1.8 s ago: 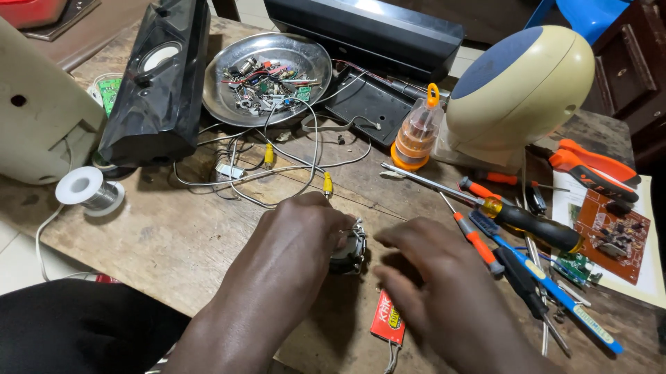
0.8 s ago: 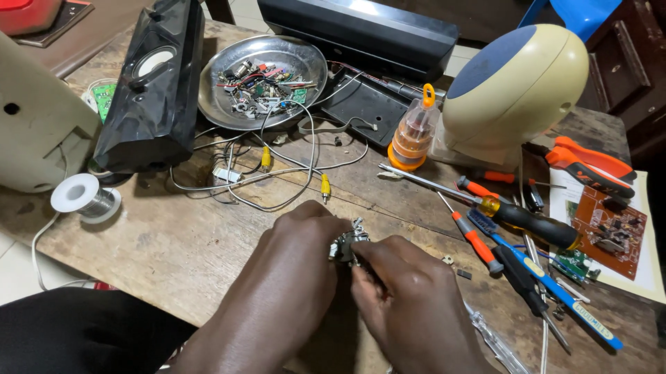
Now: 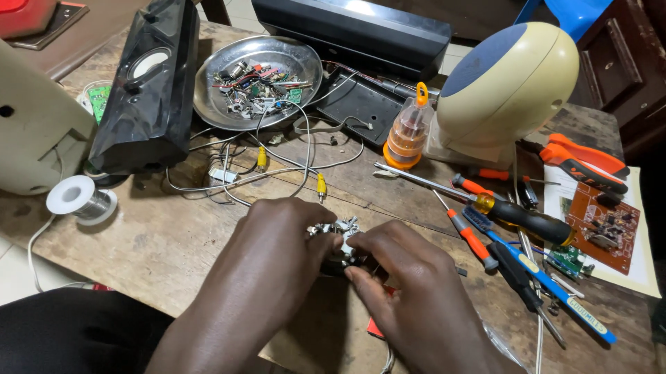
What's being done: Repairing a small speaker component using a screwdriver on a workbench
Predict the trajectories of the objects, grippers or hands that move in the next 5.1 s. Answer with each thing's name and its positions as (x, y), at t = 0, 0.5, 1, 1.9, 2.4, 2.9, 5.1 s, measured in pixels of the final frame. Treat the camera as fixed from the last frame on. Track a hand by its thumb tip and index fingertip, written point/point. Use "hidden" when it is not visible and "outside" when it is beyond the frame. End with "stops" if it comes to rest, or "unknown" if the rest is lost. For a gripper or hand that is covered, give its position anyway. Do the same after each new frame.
red phone battery with wire leads: (376, 325) (376, 325) (400, 292) (440, 238) (430, 238) (434, 211) hidden
left hand: (333, 240)/(329, 243) (282, 257)/(295, 256) (390, 305)/(389, 294) (421, 253)/(404, 221) (420, 245)/(420, 229) (400, 236)/(405, 186) unknown
right hand: (347, 268)/(345, 245) (421, 238)/(417, 231) (434, 240)/(429, 234) (442, 254)/(435, 231) (414, 244)/(398, 242) (429, 222)/(425, 198) unknown

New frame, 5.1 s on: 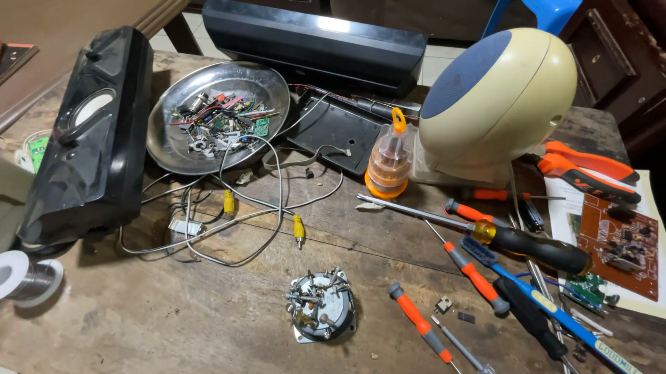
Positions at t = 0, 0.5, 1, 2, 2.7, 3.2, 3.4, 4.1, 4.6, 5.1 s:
small round speaker driver with screws on its magnet: (321, 306) (321, 306) (321, 306) (321, 306) (321, 306) (321, 306) (337, 306) (396, 270) (384, 262) (407, 283)

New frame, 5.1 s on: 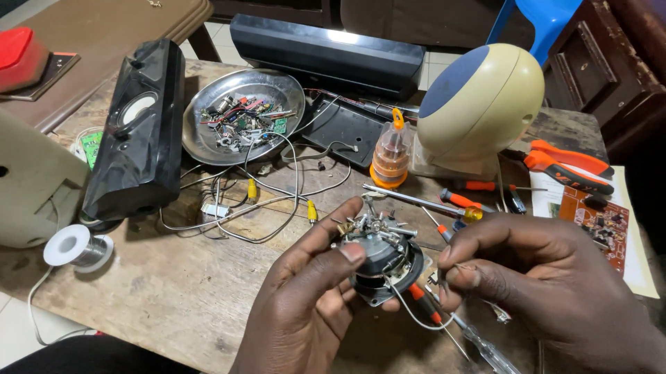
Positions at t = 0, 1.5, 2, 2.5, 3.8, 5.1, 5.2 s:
small round speaker driver with screws on its magnet: (382, 256) (380, 241) (377, 241) (378, 235) (375, 235) (368, 235) (369, 235)
left hand: (356, 246)/(366, 202) (381, 264)/(360, 191) (387, 278)/(359, 191) (380, 269)/(351, 186) (387, 265)/(349, 191) (372, 256)/(337, 194) (376, 258)/(341, 194)
right hand: (457, 273)/(443, 265) (429, 295)/(402, 268) (416, 287)/(396, 270) (406, 291)/(407, 267) (403, 282)/(401, 271) (416, 252)/(415, 240) (421, 251)/(420, 240)

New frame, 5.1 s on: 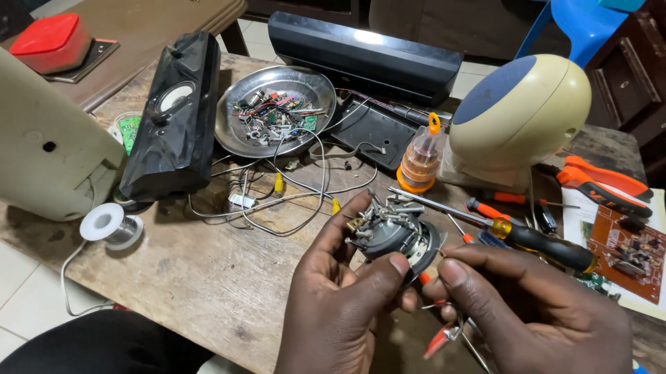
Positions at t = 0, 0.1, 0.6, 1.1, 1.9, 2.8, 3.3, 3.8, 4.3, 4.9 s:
small round speaker driver with screws on its magnet: (393, 238) (396, 238) (400, 243) (401, 243) (369, 239) (338, 225) (345, 234) (372, 253) (379, 260) (377, 264)
red phone battery with wire leads: (440, 341) (442, 337) (451, 334) (455, 333) (408, 328) (407, 352) (406, 365) (423, 353) stops
small square metal socket: hidden hidden hidden hidden hidden (458, 284) (458, 284) (457, 284) (457, 284) (463, 258)
left hand: (403, 258)/(367, 194) (407, 260)/(371, 195) (418, 270)/(379, 196) (415, 269)/(379, 198) (386, 250)/(345, 192) (360, 241)/(330, 181) (363, 255)/(341, 182) (388, 269)/(375, 198) (387, 281)/(377, 213) (378, 289)/(378, 215)
right hand: (448, 258)/(446, 246) (453, 257)/(452, 247) (454, 260)/(451, 253) (455, 260)/(453, 251) (402, 291)/(398, 268) (378, 331)/(376, 329) (391, 305)/(385, 279) (450, 272)/(444, 261) (469, 291)/(456, 275) (469, 275)/(470, 269)

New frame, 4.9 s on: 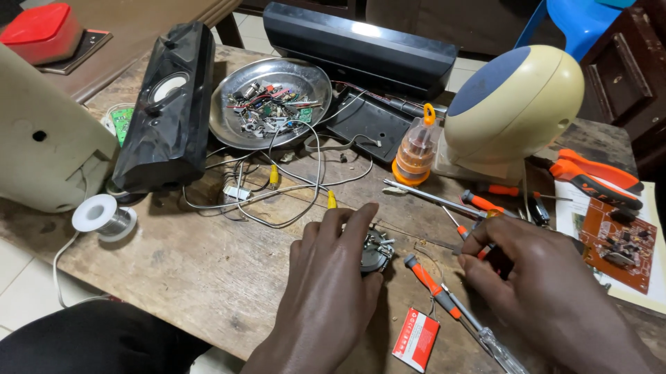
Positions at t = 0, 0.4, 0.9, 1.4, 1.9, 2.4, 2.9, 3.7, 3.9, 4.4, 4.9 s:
small round speaker driver with screws on its magnet: (373, 252) (360, 234) stops
small square metal socket: (458, 249) (440, 253) (412, 257) (417, 244) (427, 258) (427, 255) (440, 260) (429, 258) (432, 258) (434, 262) (435, 266)
small flat black chip: hidden hidden hidden (475, 290) (464, 271) (450, 249) (450, 255) (448, 253) (446, 253) (445, 256) (440, 264)
left hand: (373, 280)/(374, 206) (374, 277)/(378, 211) (400, 264)/(404, 254) (404, 257)/(397, 260) (421, 253)/(417, 250) (421, 257)/(426, 246) (431, 267)/(435, 248) (438, 267)/(430, 240) (439, 268)/(431, 242) (440, 271)/(432, 247) (439, 273)/(438, 251)
right hand: (464, 266)/(465, 260) (432, 270)/(418, 264) (426, 262)/(416, 252) (482, 292)/(476, 283) (471, 281)/(469, 279) (469, 253)/(462, 242) (462, 262)/(457, 253) (463, 263)/(463, 243) (465, 264)/(463, 245) (463, 265)/(467, 248) (452, 272)/(467, 260)

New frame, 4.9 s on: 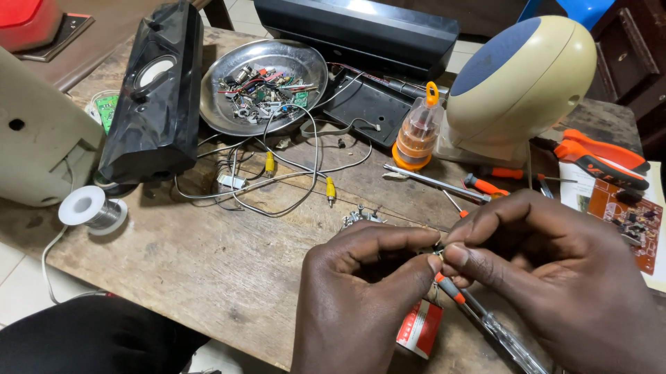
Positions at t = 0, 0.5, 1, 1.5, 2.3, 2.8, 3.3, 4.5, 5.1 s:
small square metal socket: (437, 250) (433, 237) (444, 245) (445, 257) (459, 243) (468, 256) hidden hidden hidden
small white module with thin wires: (231, 181) (231, 181) (231, 181) (231, 181) hidden hidden hidden (391, 215) (410, 222)
grey cable with yellow RCA plugs: (299, 173) (299, 173) (299, 173) (299, 173) (299, 173) (314, 172) (360, 170) (386, 150) (399, 163)
left hand: (442, 257)/(439, 234) (429, 249)/(435, 227) (442, 258)/(446, 233) (444, 267)/(449, 250) (223, 169)/(235, 167) (255, 154)/(253, 173) (291, 156)/(313, 161) (368, 219)/(385, 232) (389, 215)/(392, 209)
right hand: (454, 256)/(470, 244) (444, 252)/(442, 233) (462, 249)/(453, 234) (461, 256)/(454, 250) (472, 239)/(458, 237) (480, 250)/(464, 246) (463, 262)/(451, 271) (399, 242)/(383, 198) (401, 246)/(407, 234)

